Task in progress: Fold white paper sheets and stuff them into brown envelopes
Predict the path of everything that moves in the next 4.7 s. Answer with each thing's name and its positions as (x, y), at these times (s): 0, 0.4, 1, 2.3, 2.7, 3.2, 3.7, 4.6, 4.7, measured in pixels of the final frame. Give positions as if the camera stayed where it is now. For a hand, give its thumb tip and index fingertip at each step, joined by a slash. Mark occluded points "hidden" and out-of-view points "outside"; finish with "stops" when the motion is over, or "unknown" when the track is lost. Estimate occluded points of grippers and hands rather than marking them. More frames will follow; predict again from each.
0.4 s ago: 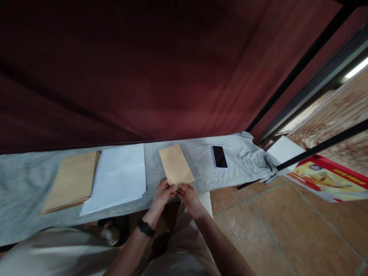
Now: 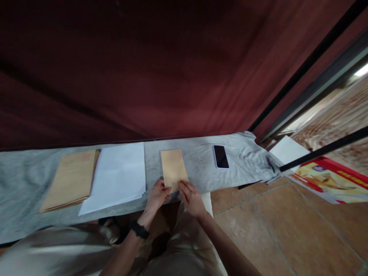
brown paper envelope: (174, 169) (174, 168) (174, 168) (174, 168) (174, 168) (174, 168) (185, 160) (204, 155) (204, 155)
left hand: (173, 188)/(168, 186) (182, 175)/(182, 165) (183, 165)/(183, 156) (176, 210)/(179, 190) (172, 209)/(175, 192) (174, 201)/(175, 189) (181, 182)/(180, 179) (202, 170)/(201, 170) (201, 172)/(200, 171)
right hand: (182, 193)/(178, 185) (177, 198)/(175, 188) (178, 198)/(174, 186) (187, 200)/(181, 189) (190, 190)/(188, 183) (185, 184)/(185, 180) (196, 176)/(197, 173) (214, 175)/(214, 173) (213, 177)/(213, 173)

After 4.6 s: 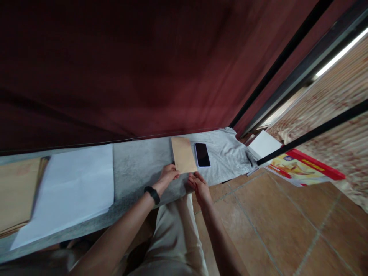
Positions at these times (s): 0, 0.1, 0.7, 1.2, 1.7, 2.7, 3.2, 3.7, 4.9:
white paper sheet: (73, 188) (73, 188) (73, 188) (73, 188) (73, 188) (73, 188) (73, 188) (73, 188) (85, 185)
left hand: (181, 172)/(181, 172) (180, 173)/(179, 173) (178, 174)/(179, 170) (179, 187)/(181, 178) (181, 191)/(181, 179) (176, 202)/(182, 188) (112, 211)/(98, 197) (107, 213)/(105, 202) (100, 216)/(100, 201)
right hand: (193, 177)/(195, 173) (192, 179)/(194, 173) (185, 183)/(184, 173) (185, 183)/(184, 173) (186, 183)/(185, 173) (186, 184)/(186, 173) (186, 185)/(186, 174) (138, 190)/(135, 185) (126, 182)/(124, 183)

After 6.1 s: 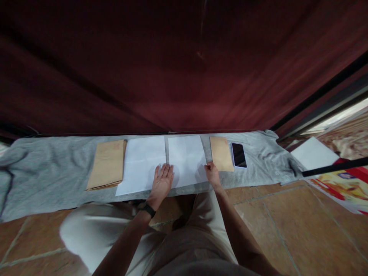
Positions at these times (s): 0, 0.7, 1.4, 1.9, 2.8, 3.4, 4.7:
left hand: (172, 176)/(173, 167) (167, 176)/(169, 167) (188, 170)/(187, 161) (187, 165)/(187, 155) (189, 160)/(187, 151) (189, 173)/(189, 164) (188, 177)/(189, 168)
right hand: (206, 166)/(206, 167) (205, 166)/(205, 166) (204, 166)/(203, 161) (186, 159)/(186, 152) (194, 160)/(195, 151) (189, 159)/(187, 152) (193, 173)/(191, 164)

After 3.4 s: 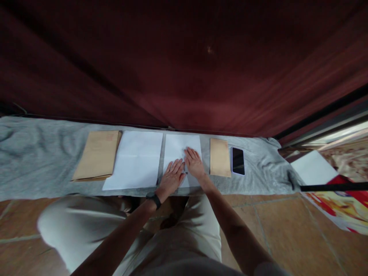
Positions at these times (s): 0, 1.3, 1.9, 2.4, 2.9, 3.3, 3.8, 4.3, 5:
left hand: (184, 175)/(185, 165) (183, 179)/(185, 169) (186, 149)/(188, 143) (183, 163)/(186, 154) (188, 178)/(187, 166) (184, 188)/(185, 176) (181, 194)/(182, 181) (183, 198)/(186, 184) (174, 190)/(181, 181)
right hand: (185, 159)/(184, 152) (188, 174)/(187, 164) (188, 174)/(187, 164) (188, 174)/(187, 164) (189, 174)/(187, 165) (188, 180)/(186, 170) (193, 187)/(192, 177) (193, 192)/(191, 180) (198, 189)/(196, 179)

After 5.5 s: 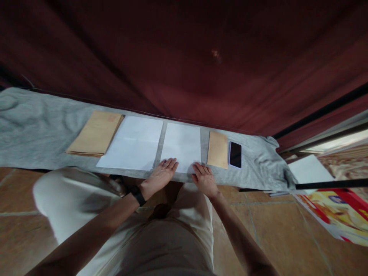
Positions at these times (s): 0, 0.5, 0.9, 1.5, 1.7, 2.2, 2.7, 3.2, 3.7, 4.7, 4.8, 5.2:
white paper sheet: (181, 147) (181, 156) (181, 157) (183, 155) (184, 152) (183, 150) (183, 147) stops
left hand: (168, 172)/(179, 165) (166, 181)/(176, 175) (155, 177)/(166, 172) (168, 159)/(167, 158) (168, 155)/(167, 157) (167, 152)/(164, 157) (168, 147)/(165, 150) (170, 142)/(166, 144) (170, 140)/(166, 142) (171, 140)/(167, 141) (171, 141)/(167, 141) (175, 144)/(174, 137)
right hand: (194, 175)/(192, 167) (202, 181)/(192, 174) (198, 179)/(192, 177) (201, 165)/(199, 167) (201, 161)/(200, 165) (199, 159)/(199, 161) (199, 155)/(201, 152) (200, 151)/(201, 148) (200, 148)/(202, 147) (188, 153)/(191, 145) stops

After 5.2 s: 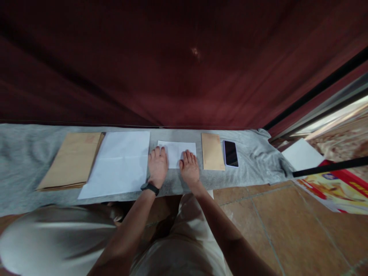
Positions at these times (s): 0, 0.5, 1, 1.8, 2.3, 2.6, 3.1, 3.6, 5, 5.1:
left hand: (166, 155)/(164, 148) (173, 161)/(174, 152) (175, 160)/(175, 151) (179, 153)/(177, 144) (169, 154)/(162, 145) (169, 155)/(163, 146) (169, 155)/(163, 146) (174, 155)/(170, 144) (164, 161)/(160, 155) (162, 159)/(160, 156)
right hand: (181, 162)/(183, 153) (175, 156)/(176, 149) (179, 155)/(181, 147) (183, 156)/(188, 147) (183, 156)/(188, 148) (180, 153)/(183, 145) (180, 155)/(183, 147) (183, 156)/(188, 147) (181, 161)/(186, 152) (181, 161)/(186, 152)

